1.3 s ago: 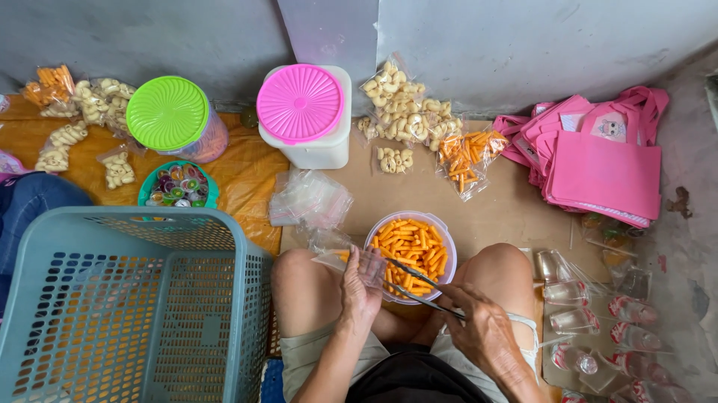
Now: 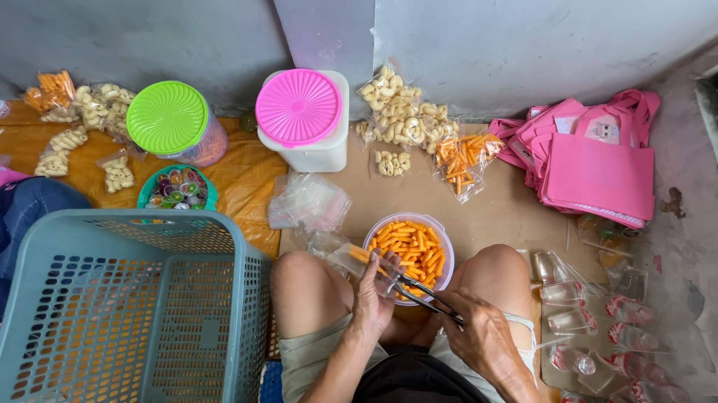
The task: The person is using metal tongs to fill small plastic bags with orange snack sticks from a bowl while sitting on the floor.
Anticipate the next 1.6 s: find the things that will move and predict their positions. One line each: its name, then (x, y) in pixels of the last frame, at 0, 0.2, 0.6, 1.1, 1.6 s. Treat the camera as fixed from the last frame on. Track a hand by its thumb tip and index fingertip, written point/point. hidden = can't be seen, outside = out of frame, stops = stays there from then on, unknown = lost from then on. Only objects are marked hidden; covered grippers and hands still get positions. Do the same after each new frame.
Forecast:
metal tongs: (426, 298) (422, 299) (429, 298) (447, 287) (450, 292)
left hand: (374, 258)/(377, 251) (366, 257)/(370, 246) (361, 255)/(364, 245) (353, 258)/(355, 250) (347, 254)/(357, 249)
right hand: (443, 319)/(436, 297) (438, 324)/(433, 294) (442, 324)/(439, 292) (469, 306)/(463, 287) (476, 315)/(466, 293)

